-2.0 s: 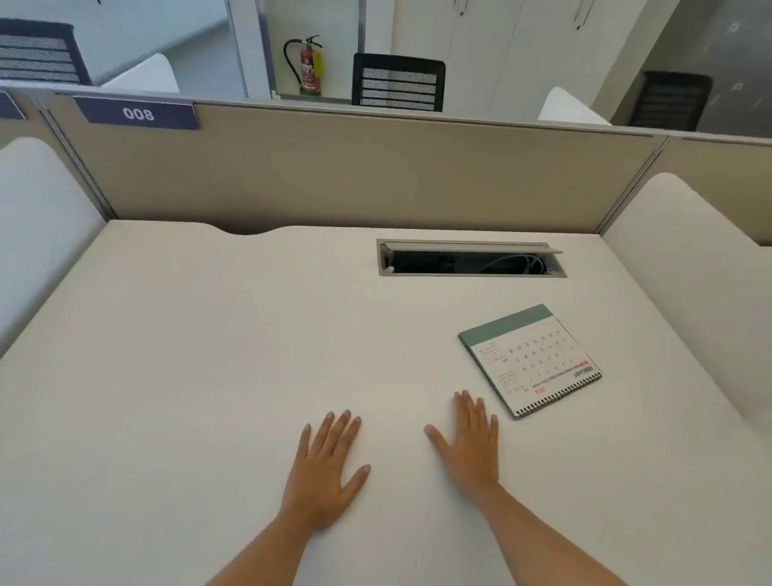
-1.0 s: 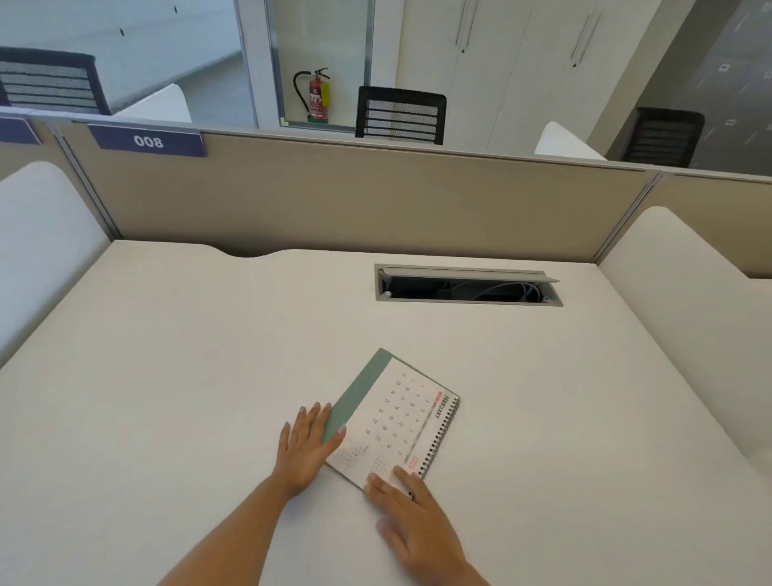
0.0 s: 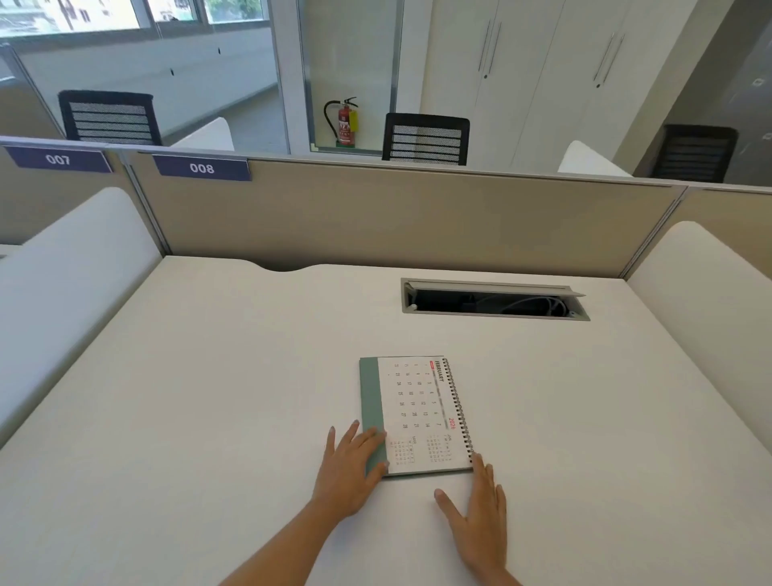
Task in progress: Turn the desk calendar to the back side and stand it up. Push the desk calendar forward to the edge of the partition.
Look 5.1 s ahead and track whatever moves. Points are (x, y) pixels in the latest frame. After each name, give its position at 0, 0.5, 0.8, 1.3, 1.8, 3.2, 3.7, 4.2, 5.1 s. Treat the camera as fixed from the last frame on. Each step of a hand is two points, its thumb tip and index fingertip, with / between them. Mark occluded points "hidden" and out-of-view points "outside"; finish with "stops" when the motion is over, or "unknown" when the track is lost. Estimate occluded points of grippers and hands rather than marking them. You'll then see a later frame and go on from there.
spiral-bound desk calendar: (415, 413) (407, 418) (378, 401) (334, 416) (337, 430) (331, 381) (325, 318) (336, 294) (349, 297)
left hand: (385, 458)/(381, 429) (391, 482)/(370, 433) (388, 473)/(357, 424) (322, 455)/(323, 447) (291, 451)/(279, 438) (281, 381)/(271, 389) (284, 322)/(271, 319) (297, 299)/(283, 289) (311, 332)/(290, 318)
right hand: (438, 491)/(476, 455) (461, 449)/(474, 439) (382, 418)/(392, 391) (343, 445)/(359, 409) (392, 453)/(399, 437) (374, 377)/(376, 386) (363, 339)/(372, 336) (369, 316)/(379, 312) (379, 338)/(407, 319)

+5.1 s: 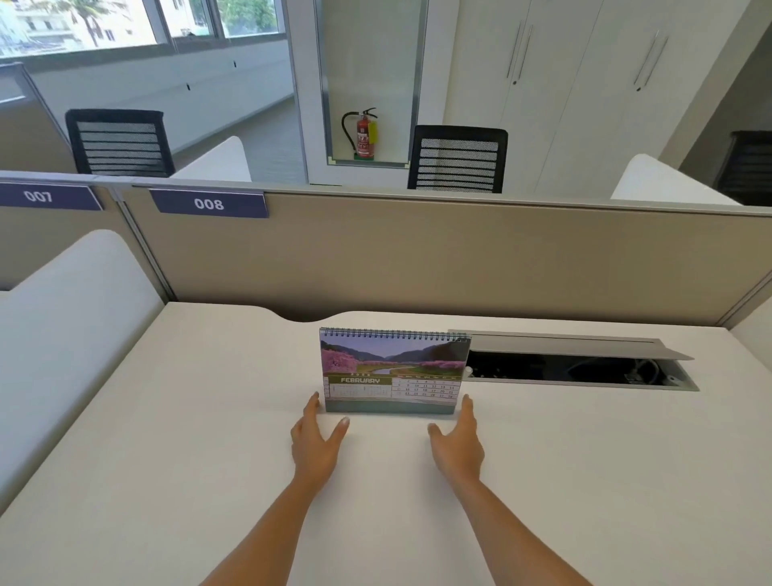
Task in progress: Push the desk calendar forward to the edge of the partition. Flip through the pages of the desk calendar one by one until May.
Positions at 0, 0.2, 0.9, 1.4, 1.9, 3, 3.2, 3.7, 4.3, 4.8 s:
left hand: (345, 417)/(316, 395) (354, 420)/(324, 394) (340, 508)/(315, 467) (337, 515)/(318, 472) (337, 514)/(319, 472) (338, 514)/(319, 472) (338, 514)/(320, 471) (338, 514)/(319, 471) (338, 514)/(319, 472) (336, 429)/(299, 401)
right hand: (433, 426)/(467, 397) (424, 428)/(462, 397) (481, 363)/(430, 377) (414, 351)/(430, 322) (430, 398)/(476, 370) (441, 408)/(443, 405) (447, 391)/(436, 393) (482, 310)/(468, 307) (439, 330)/(441, 315) (433, 426)/(473, 392)

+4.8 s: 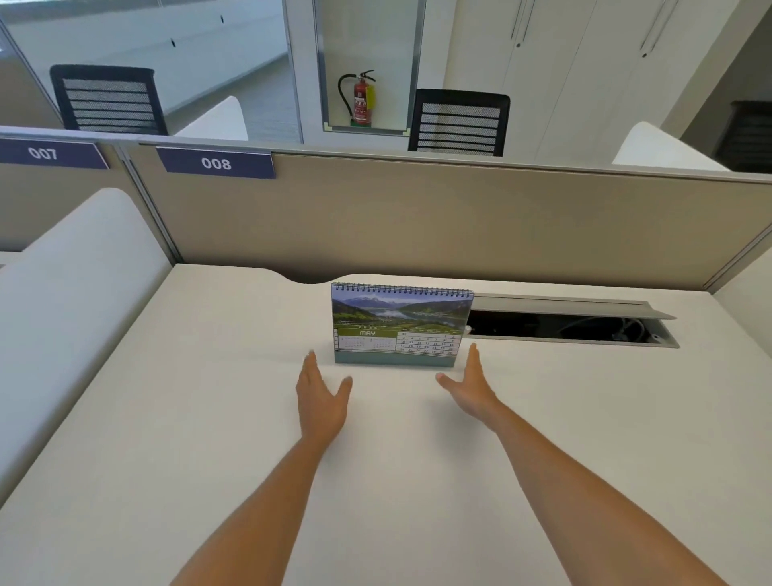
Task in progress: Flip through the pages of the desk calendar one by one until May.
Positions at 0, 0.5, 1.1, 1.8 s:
left hand: (347, 377)/(311, 353) (378, 358)/(333, 323) (333, 344)/(335, 352) (358, 288)/(352, 270)
right hand: (436, 375)/(473, 345) (421, 373)/(459, 347) (464, 350)/(452, 358) (446, 312)/(457, 281)

